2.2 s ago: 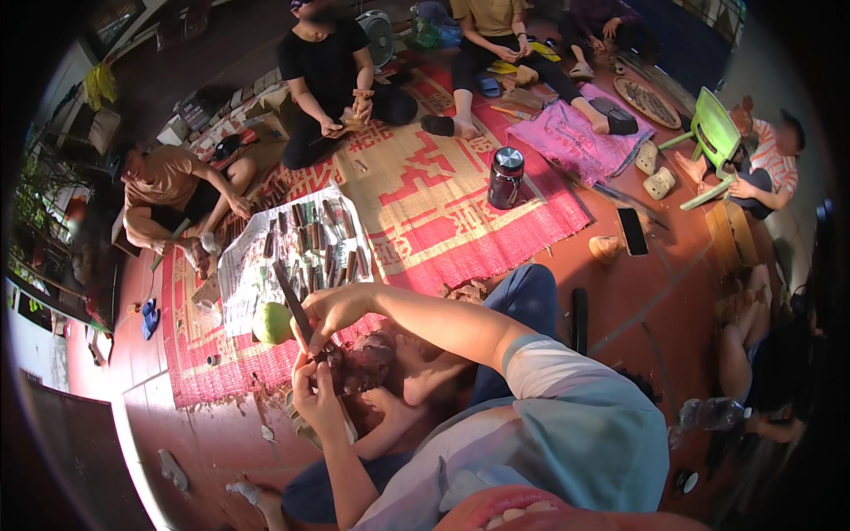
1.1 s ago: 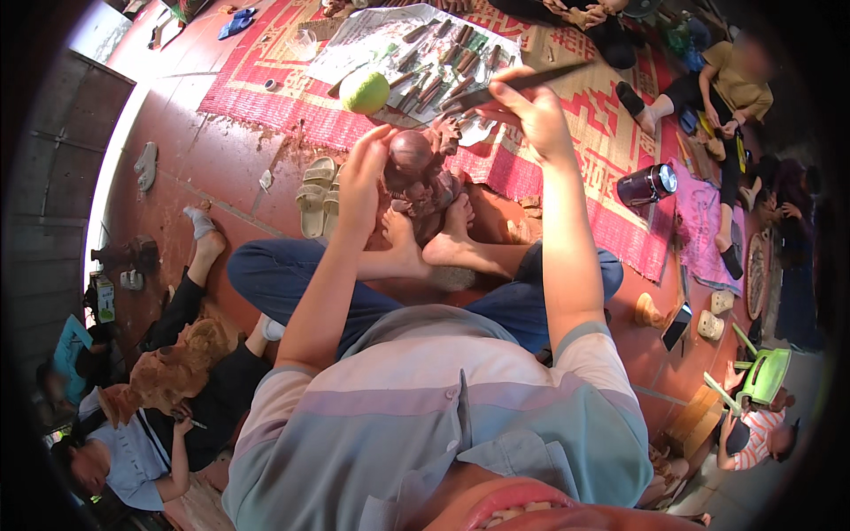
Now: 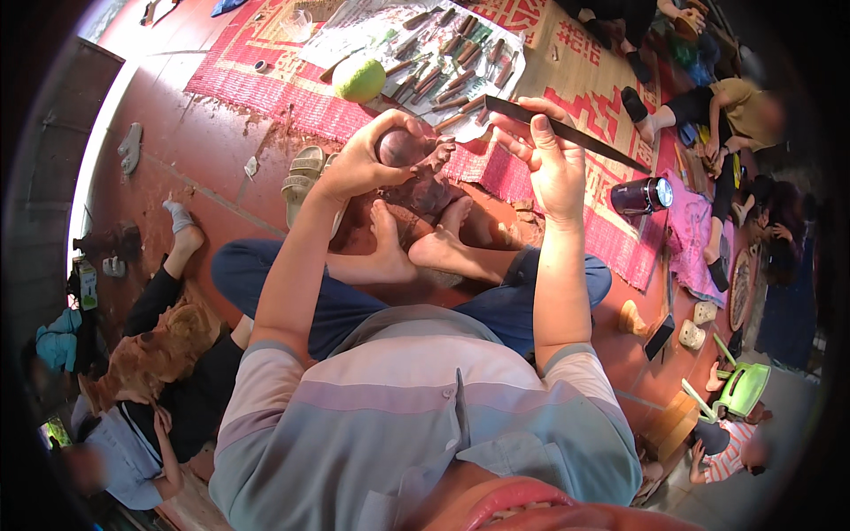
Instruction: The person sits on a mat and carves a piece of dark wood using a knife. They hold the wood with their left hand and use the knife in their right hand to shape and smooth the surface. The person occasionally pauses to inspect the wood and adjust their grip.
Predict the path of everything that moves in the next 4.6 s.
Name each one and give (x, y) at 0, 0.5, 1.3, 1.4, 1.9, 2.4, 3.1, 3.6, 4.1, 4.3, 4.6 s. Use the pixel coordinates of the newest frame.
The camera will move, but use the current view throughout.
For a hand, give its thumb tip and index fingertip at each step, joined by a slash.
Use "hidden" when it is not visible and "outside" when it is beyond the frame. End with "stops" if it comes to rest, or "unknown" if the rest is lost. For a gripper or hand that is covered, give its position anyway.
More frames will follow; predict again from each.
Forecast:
long flat steel carving knife: (564, 131) (561, 136) (459, 74) (483, 75) (433, 75) (410, 48) (395, 53) (401, 55) (424, 54) (425, 50) (433, 53)
dark carved wooden figurine: (416, 173) (405, 157) (401, 176) stops
left hand: (408, 177)/(415, 136) (405, 157)/(412, 121) (386, 138)/(407, 130) (346, 123)/(403, 118) (345, 123)/(395, 117) (347, 127)/(387, 120) (375, 134)/(393, 129) (380, 134)/(395, 119) (385, 130)/(399, 116) stops
right hand: (542, 116)/(523, 104) (530, 127)/(527, 117) (419, 121)/(421, 111) (433, 100)/(436, 94) (390, 143)/(393, 134) (386, 114)/(392, 111) (385, 120)/(377, 114) (387, 122)/(382, 117) (392, 122)/(389, 115) (396, 113)/(393, 105) (397, 114)/(394, 105)

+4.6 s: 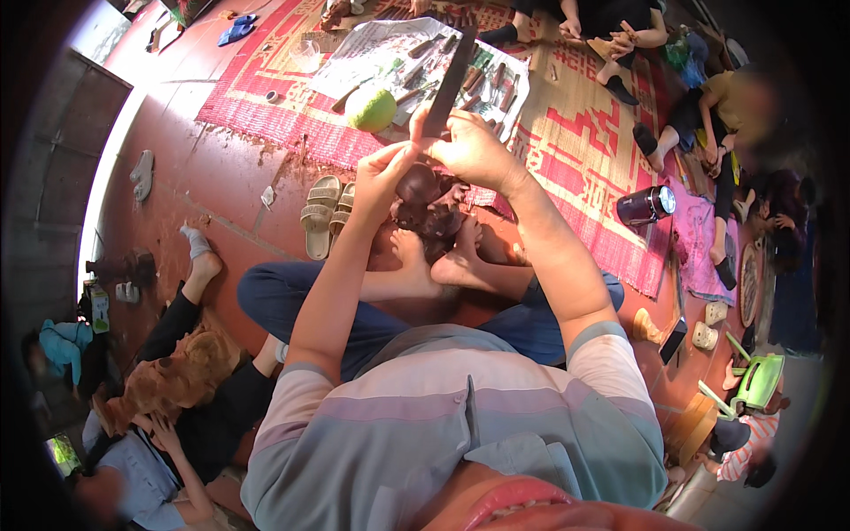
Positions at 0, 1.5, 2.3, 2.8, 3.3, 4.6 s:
long flat steel carving knife: (449, 88) (564, 230) (552, 226) (556, 240) (528, 244) (504, 237)
left hand: (411, 162)/(416, 148) (391, 154)/(409, 151) (423, 311)/(394, 276) (442, 327)/(431, 289) (371, 226)/(347, 189) (441, 217)/(439, 160)
right hand: (418, 146)/(416, 137) (537, 225)/(542, 221) (544, 223)/(531, 224) (547, 233)/(545, 229) (515, 233)/(512, 235) (521, 232)/(504, 229)

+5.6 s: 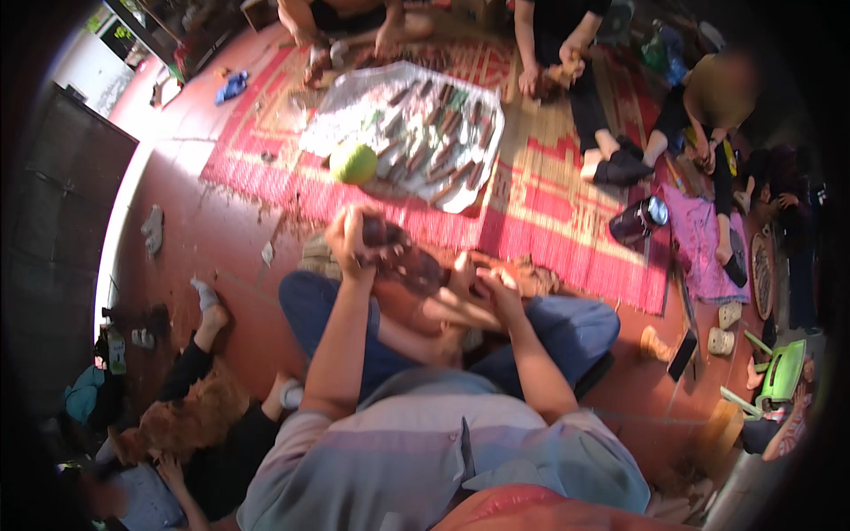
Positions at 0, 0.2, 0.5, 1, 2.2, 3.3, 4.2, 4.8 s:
long flat steel carving knife: (494, 279) (492, 282) (457, 281) hidden hidden hidden hidden hidden
dark carved wooden figurine: (398, 255) (393, 256) (392, 253) (382, 258) (388, 254) stops
left hand: (352, 211)/(370, 216) (341, 209)/(365, 213) (340, 208)/(365, 211) (371, 226)/(359, 219) (359, 215)/(359, 215) (368, 221)/(357, 212) (387, 227)/(359, 209) (371, 228)/(352, 212)
right hand: (483, 274)/(488, 277) (475, 274)/(476, 276) (440, 273)/(443, 270) (426, 281)/(430, 281) (436, 269)/(443, 271) stops

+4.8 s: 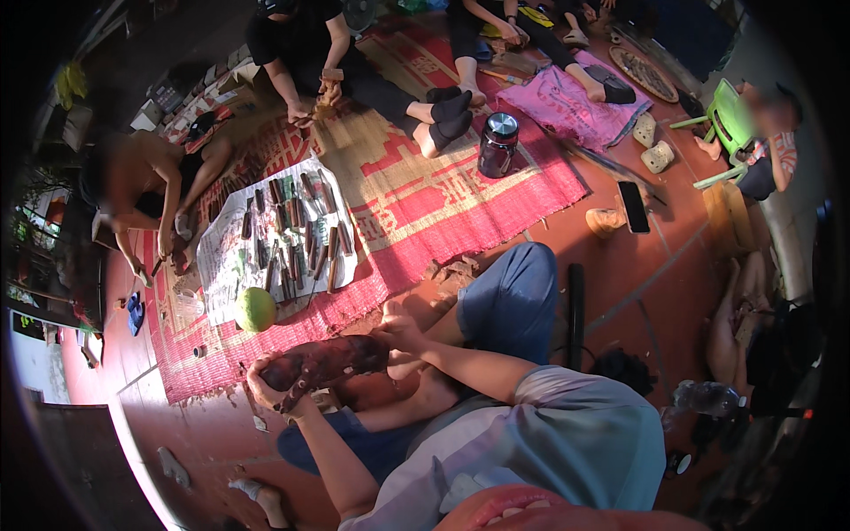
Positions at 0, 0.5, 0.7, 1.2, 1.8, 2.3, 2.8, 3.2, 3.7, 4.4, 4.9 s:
left hand: (284, 369)/(267, 366) (274, 368)/(264, 363) (294, 364)/(265, 364) (258, 381)/(273, 365) (259, 378)/(270, 365) (257, 377)/(272, 360) (260, 378)/(274, 359) (258, 377)/(273, 359) (255, 378)/(271, 359) (254, 386)/(268, 365) (251, 386)/(265, 367)

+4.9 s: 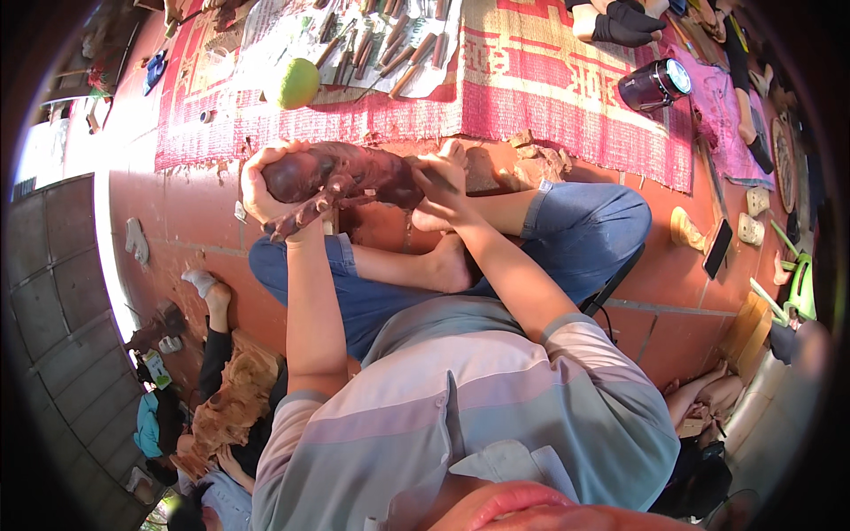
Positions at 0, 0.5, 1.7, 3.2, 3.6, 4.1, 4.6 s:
left hand: (247, 174)/(279, 153) (325, 167)/(285, 156) (297, 160)/(279, 149) (286, 163)/(279, 150) (329, 173)/(282, 149) (263, 166)/(286, 147) (332, 168)/(285, 149)
right hand: (417, 175)/(419, 171) (418, 171)/(420, 172) (420, 159)/(429, 163) (414, 184)/(420, 180) (413, 192)/(421, 186) (419, 178)/(428, 178) (431, 176)/(439, 180)

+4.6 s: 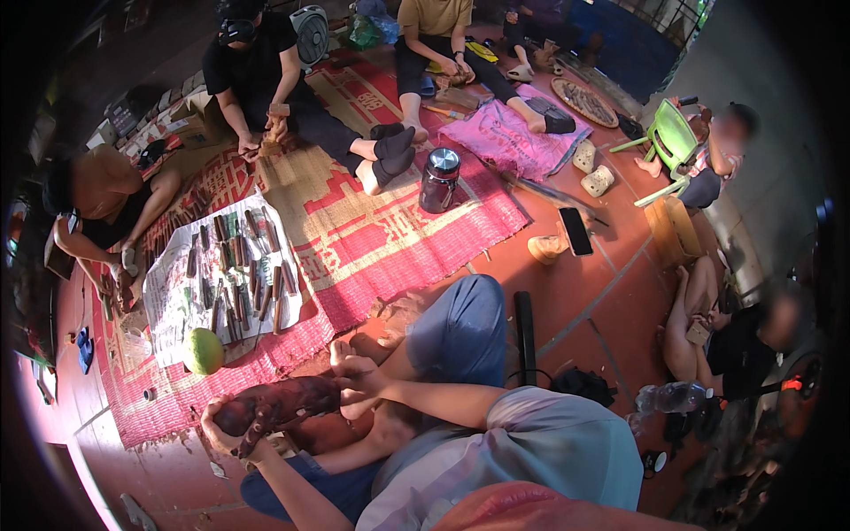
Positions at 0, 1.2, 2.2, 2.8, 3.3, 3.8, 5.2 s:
long flat steel carving knife: hidden (360, 372) (369, 371) (382, 369) (381, 369) (386, 371) (364, 367)
dark carved wooden figurine: (279, 405) (288, 403) (293, 419) (297, 401) (291, 390) (293, 403) (278, 403)
left hand: (255, 406)/(219, 405) (245, 404)/(217, 392) (211, 412)/(223, 405) (230, 381)/(251, 378) (257, 385)/(227, 341) (197, 441)/(207, 393) (260, 425)/(233, 398)
right hand: (335, 377)/(342, 376) (350, 354)/(353, 360) (352, 375)/(354, 378) (369, 376)/(371, 376) (370, 375)/(371, 374) (368, 371)/(373, 377) (355, 385)/(353, 383)

